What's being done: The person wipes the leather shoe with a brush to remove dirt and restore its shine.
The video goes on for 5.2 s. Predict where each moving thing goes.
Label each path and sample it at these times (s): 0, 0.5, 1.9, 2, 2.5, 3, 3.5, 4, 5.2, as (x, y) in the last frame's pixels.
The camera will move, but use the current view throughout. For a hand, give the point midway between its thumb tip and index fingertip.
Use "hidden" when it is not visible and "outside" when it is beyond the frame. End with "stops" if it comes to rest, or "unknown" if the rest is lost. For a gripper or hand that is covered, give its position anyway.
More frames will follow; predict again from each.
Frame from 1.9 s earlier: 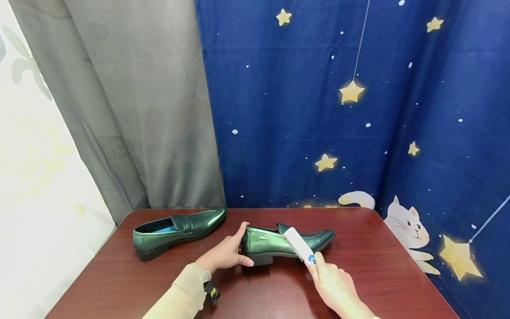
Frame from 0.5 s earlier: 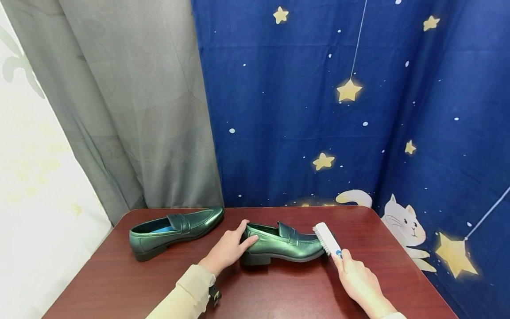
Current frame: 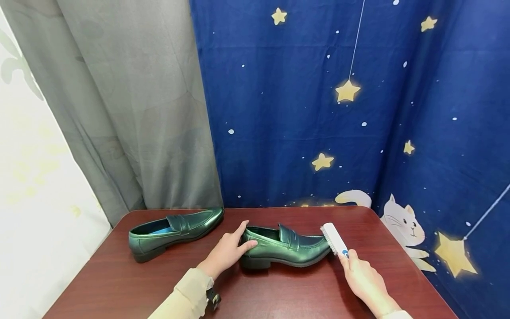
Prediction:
white shoe brush: (336, 242) (341, 244) (298, 244) (300, 245) (313, 247) (328, 245) (339, 245) stops
left hand: (249, 231) (251, 240) (251, 250) (251, 250) (251, 250) (251, 249) (249, 239) (249, 238) (248, 242)
right hand: (341, 260) (344, 260) (303, 262) (306, 262) (318, 263) (334, 263) (344, 262) stops

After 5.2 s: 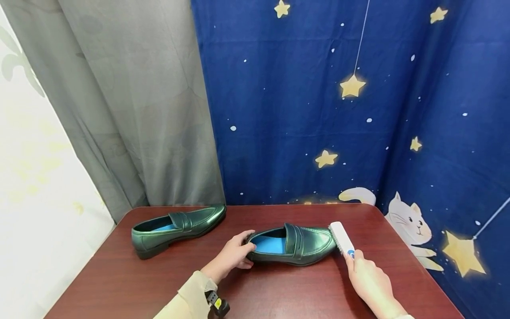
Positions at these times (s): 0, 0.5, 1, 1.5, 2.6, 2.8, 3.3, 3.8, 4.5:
white shoe brush: (343, 241) (343, 237) (342, 236) (341, 235) (339, 236) (329, 234) (300, 231) (276, 235) (259, 245)
right hand: (349, 259) (348, 258) (347, 258) (345, 256) (343, 258) (335, 255) (306, 250) (282, 252) (265, 261)

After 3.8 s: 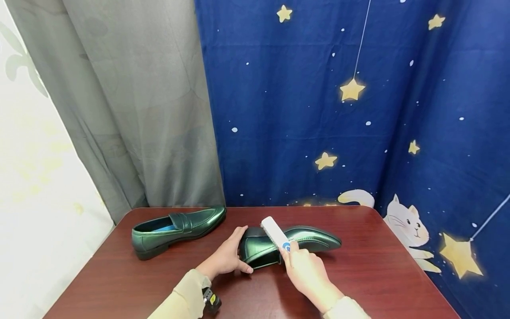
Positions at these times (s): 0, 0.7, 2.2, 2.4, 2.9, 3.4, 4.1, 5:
white shoe brush: (277, 236) (259, 246) (280, 241) (280, 241) (283, 242) (299, 241) (324, 242) (346, 250)
right hand: (283, 252) (266, 262) (285, 255) (286, 255) (289, 256) (306, 256) (331, 263) (350, 270)

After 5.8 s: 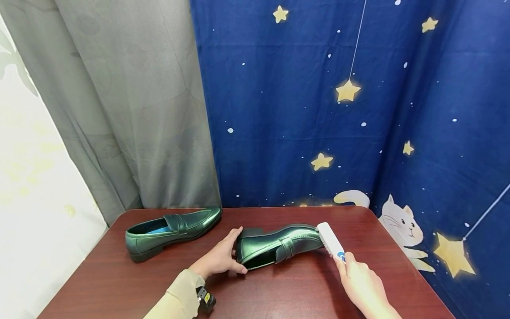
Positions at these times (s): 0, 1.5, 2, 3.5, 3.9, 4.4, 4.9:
white shoe brush: (331, 243) (288, 238) (276, 242) (252, 252) (261, 246) (277, 242) (291, 240)
right hand: (338, 264) (294, 255) (282, 257) (259, 266) (269, 261) (283, 256) (297, 254)

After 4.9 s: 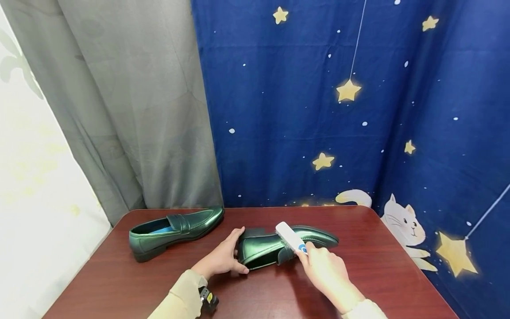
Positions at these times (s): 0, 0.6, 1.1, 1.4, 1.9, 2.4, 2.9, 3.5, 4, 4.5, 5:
green leather loafer: (283, 245) (283, 243) (284, 240) (284, 236) (284, 227) (283, 225) (281, 223) (279, 218) stops
white shoe brush: (292, 239) (317, 238) (338, 239) (343, 238) (341, 240) (338, 241) (333, 243) (330, 243) (326, 245) (320, 246) (318, 246)
left hand: (242, 248) (243, 245) (242, 239) (243, 235) (248, 224) (250, 218) (250, 223) (250, 214) (241, 219) (210, 229) (171, 235)
right hand: (299, 254) (324, 254) (344, 256) (349, 256) (348, 259) (345, 260) (340, 261) (336, 261) (331, 263) (328, 265) (325, 266)

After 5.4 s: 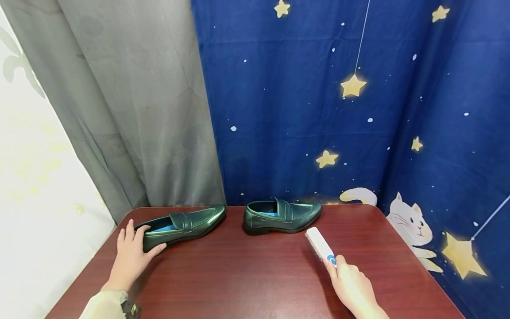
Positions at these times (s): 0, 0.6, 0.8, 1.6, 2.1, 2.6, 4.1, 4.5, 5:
green leather loafer: (178, 229) (178, 229) (179, 230) (187, 247) (209, 250) (234, 245) (278, 240) (285, 240) (283, 240)
white shoe brush: (321, 247) (321, 248) (321, 247) (319, 247) (319, 247) (317, 247) (296, 241) (276, 242) (255, 240)
left hand: (150, 236) (145, 241) (145, 242) (147, 252) (170, 245) (196, 235) (244, 237) (251, 237) (249, 238)
right hand: (328, 267) (328, 267) (328, 268) (326, 268) (326, 268) (323, 267) (301, 261) (282, 259) (261, 258)

